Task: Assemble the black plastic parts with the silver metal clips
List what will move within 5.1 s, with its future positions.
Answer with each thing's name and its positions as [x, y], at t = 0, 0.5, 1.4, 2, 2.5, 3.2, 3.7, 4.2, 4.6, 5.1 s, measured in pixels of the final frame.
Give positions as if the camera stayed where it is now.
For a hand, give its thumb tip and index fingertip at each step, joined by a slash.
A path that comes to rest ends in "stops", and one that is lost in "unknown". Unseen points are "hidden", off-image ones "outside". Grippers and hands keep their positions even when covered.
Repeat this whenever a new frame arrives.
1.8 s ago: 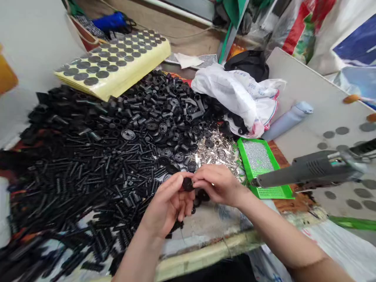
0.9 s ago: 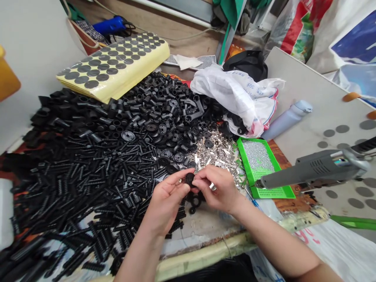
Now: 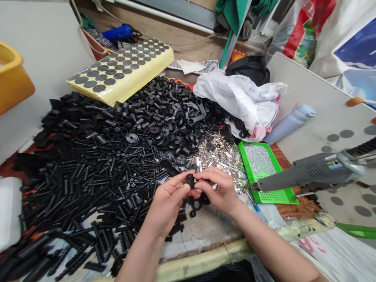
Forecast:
round black plastic part: [190, 181] [192, 186] [191, 191] [197, 182] [195, 182] [198, 189] stops
small silver metal clip: [195, 180] [197, 184] [201, 183] [203, 182] [200, 184] hidden hidden hidden [194, 190] hidden
left hand: [195, 184]/[194, 173] [194, 181]/[189, 192] [194, 184]/[188, 197] [202, 192]/[196, 172] [197, 189]/[195, 175] [201, 197]/[200, 183] [203, 200]/[202, 185] [204, 200]/[201, 186] [202, 197]/[201, 182] [202, 196]/[201, 184]
right hand: [199, 181]/[194, 182] [199, 182]/[197, 186] [199, 190]/[193, 191] [204, 182]/[201, 184] [201, 182]/[200, 186] [202, 188]/[204, 194] [203, 195]/[206, 197] [205, 191]/[207, 198] [202, 189]/[206, 196] [202, 188]/[206, 196]

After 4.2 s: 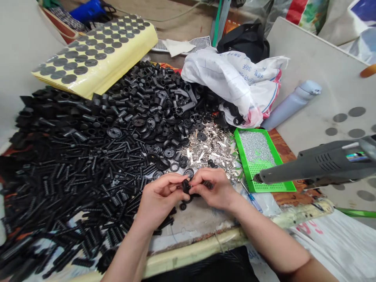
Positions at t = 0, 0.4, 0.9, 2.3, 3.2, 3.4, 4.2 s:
round black plastic part: [186, 186] [185, 183] [185, 185] [183, 178] [183, 182] [184, 182] [186, 184]
left hand: [190, 194]/[186, 180] [188, 192]/[186, 176] [188, 191]/[186, 179] [182, 184]/[186, 172] [184, 189]/[184, 178] [183, 188]/[186, 178] [185, 191]/[187, 178]
right hand: [191, 185]/[193, 192] [188, 183]/[192, 191] [188, 182]/[193, 190] [187, 177]/[190, 185] [184, 183]/[192, 190] [182, 183]/[191, 187] [187, 185]/[193, 191]

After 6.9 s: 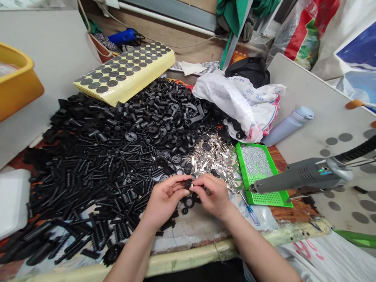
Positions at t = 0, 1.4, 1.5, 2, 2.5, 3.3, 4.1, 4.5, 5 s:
small silver metal clip: hidden [193, 185] [193, 185] [192, 188] [195, 185] [185, 190] hidden hidden hidden
left hand: [191, 191]/[191, 178] [188, 182]/[187, 183] [188, 182]/[187, 182] [191, 185]/[192, 182] [192, 191]/[192, 178] [193, 196]/[194, 182] [189, 192]/[192, 179] stops

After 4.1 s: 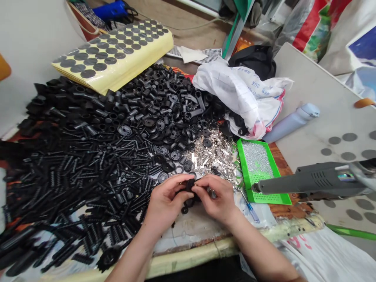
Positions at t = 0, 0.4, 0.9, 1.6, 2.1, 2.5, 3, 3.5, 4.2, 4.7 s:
round black plastic part: [190, 185] [187, 187] [189, 186] [190, 186] [189, 192] [191, 198] [196, 193] stops
small silver metal clip: hidden hidden hidden [194, 186] [193, 193] [196, 200] [202, 196] [202, 196] [189, 194] hidden
left hand: [190, 192]/[193, 178] [187, 192]/[191, 181] [187, 192]/[193, 181] [192, 193]/[192, 176] [192, 187]/[190, 185] [195, 193]/[194, 189] [198, 205]/[197, 187] [197, 202]/[201, 187] [196, 202]/[200, 187] [198, 203]/[199, 190]
right hand: [196, 186]/[196, 193] [193, 185]/[194, 192] [193, 187]/[196, 195] [196, 185]/[197, 194] [196, 194]/[192, 197] [197, 201]/[195, 204] [202, 198]/[204, 207] [201, 197]/[203, 205] [202, 196]/[204, 203] [200, 198]/[206, 204]

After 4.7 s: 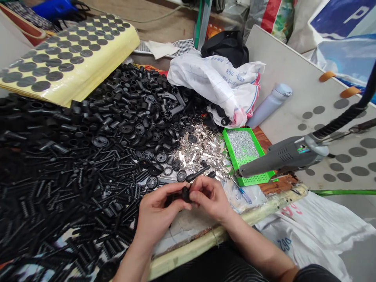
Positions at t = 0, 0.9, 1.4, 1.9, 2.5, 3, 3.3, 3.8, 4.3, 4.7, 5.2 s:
round black plastic part: [186, 193] [184, 191] [179, 188] [185, 189] [187, 187] [187, 187] [186, 187] [188, 188] [189, 189] [188, 194] [188, 195]
left hand: [189, 200]/[187, 187] [183, 196]/[185, 183] [179, 194]/[182, 181] [186, 196]/[187, 183] [189, 194]/[187, 180] [189, 194]/[187, 181] [187, 194]/[187, 182] [189, 194]/[188, 180] [190, 188]/[184, 189] [190, 195]/[191, 183] [188, 197]/[189, 178]
right hand: [188, 195]/[196, 199] [192, 189]/[191, 195] [187, 188]/[187, 193] [193, 191]/[190, 196] [194, 188]/[190, 189] [193, 186]/[189, 190] [194, 187]/[191, 193] [196, 185]/[192, 189] [194, 187]/[190, 189] [194, 194]/[187, 193] [192, 194]/[187, 197]

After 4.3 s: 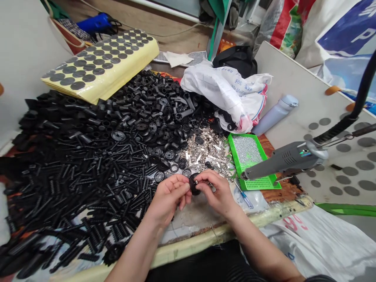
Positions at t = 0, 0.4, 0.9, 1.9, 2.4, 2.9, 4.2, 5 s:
left hand: [194, 183]/[188, 184] [193, 190]/[195, 180] [192, 191]/[194, 175] [194, 191]/[194, 177] [194, 192]/[194, 176] [196, 196]/[194, 179] [194, 194]/[195, 180] [191, 191]/[193, 179]

